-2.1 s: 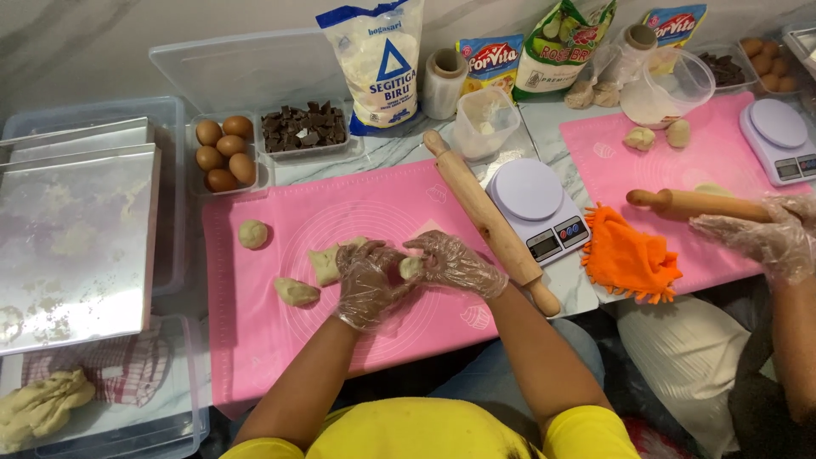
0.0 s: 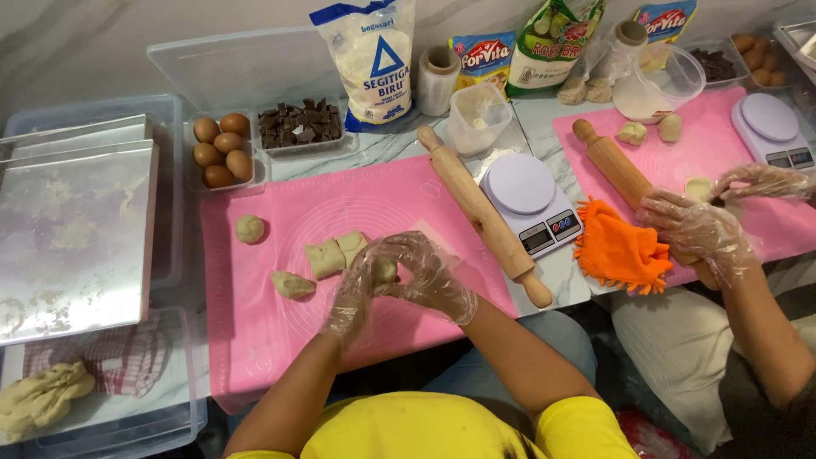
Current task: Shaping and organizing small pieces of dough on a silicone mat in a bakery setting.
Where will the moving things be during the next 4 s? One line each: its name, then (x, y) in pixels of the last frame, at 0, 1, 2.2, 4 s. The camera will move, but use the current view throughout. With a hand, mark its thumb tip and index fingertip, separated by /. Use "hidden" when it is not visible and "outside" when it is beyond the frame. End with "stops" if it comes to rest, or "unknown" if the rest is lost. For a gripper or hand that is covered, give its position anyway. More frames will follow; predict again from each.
left hand: (380, 272)/(377, 292) (367, 291)/(359, 278) (375, 282)/(369, 237) (326, 237)/(315, 250)
right hand: (381, 279)/(378, 243) (443, 288)/(428, 260) (381, 282)/(367, 279) (364, 272)/(361, 244)

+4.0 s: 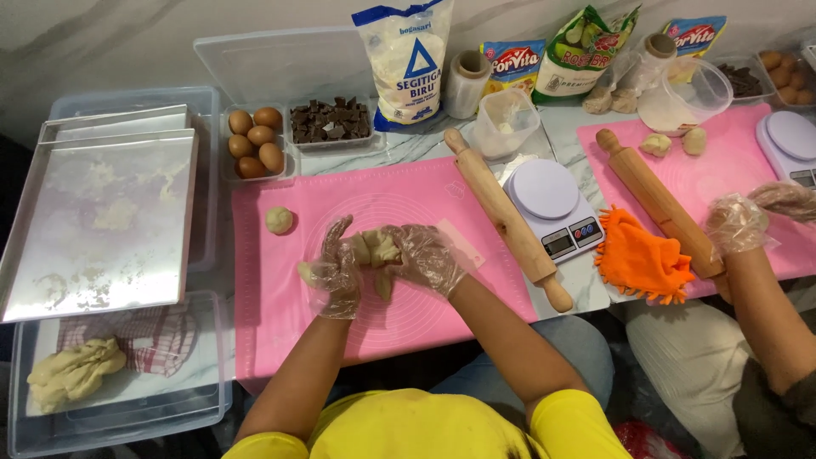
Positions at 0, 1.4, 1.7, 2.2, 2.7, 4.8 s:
rounded dough ball: (383, 284) (383, 284) (383, 284) (410, 253) (429, 199) (432, 204)
cut dough chunk: (381, 246) (419, 212) (398, 210) (402, 206) (404, 206) (402, 244)
pink plastic dough scraper: (455, 247) (455, 247) (455, 247) (455, 247) (455, 247) (421, 234)
left hand: (353, 230)/(345, 241) (402, 245)/(386, 216) (404, 232)/(395, 205) (391, 208)/(393, 210) (400, 229)/(398, 203) (379, 234)/(387, 238)
right hand: (383, 268)/(381, 240) (440, 207)/(436, 217) (407, 228)/(404, 217) (405, 244)/(403, 251) (434, 199)/(437, 199) (443, 241)/(440, 230)

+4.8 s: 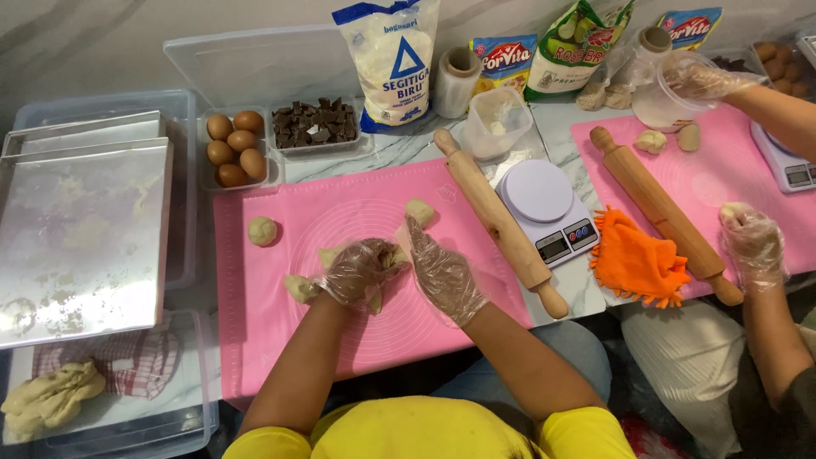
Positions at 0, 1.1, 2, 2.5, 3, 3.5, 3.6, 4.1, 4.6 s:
cut dough chunk: (394, 256) hidden hidden (441, 241) (506, 207) (421, 273) (424, 276) (433, 277) (433, 277)
pink plastic dough scraper: (413, 245) (408, 228) (443, 262) (468, 286) stops
left hand: (369, 246)/(378, 250) (394, 263)/(380, 254) (418, 272)/(415, 271) (401, 280)/(390, 279) (404, 257)/(398, 245) (406, 251)/(403, 238) (417, 263)/(417, 258) (439, 307)/(435, 263) (405, 257)/(403, 232)
right hand: (436, 251)/(433, 240) (404, 219)/(413, 188) (412, 240)/(412, 242) (429, 242)/(425, 225) (512, 194)/(490, 191) (471, 246)/(444, 203) (478, 293)/(448, 219) (428, 235)/(428, 205) (417, 233)/(422, 215)

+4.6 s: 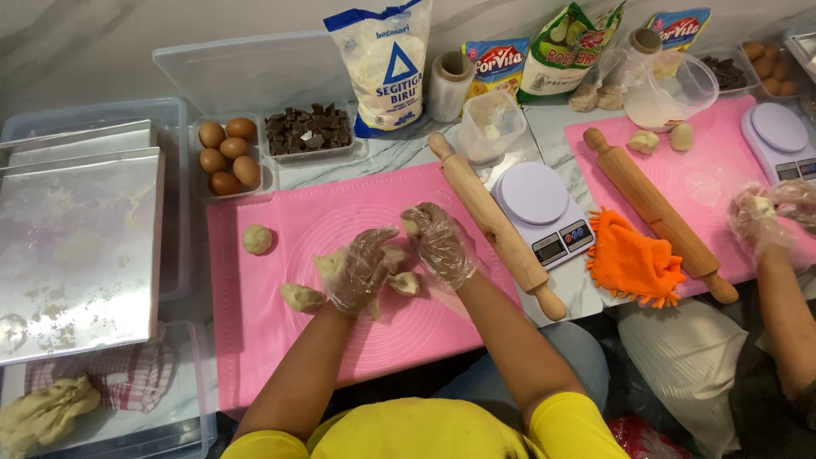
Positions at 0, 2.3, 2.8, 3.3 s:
rounded dough ball: (413, 224) (401, 300) (386, 301) (370, 301)
left hand: (395, 259)/(393, 234) (376, 289)/(385, 270) (375, 305)/(379, 260) (351, 263)/(390, 269)
right hand: (407, 234)/(413, 217) (394, 310)/(401, 285) (423, 293)/(433, 274) (396, 287)/(382, 252)

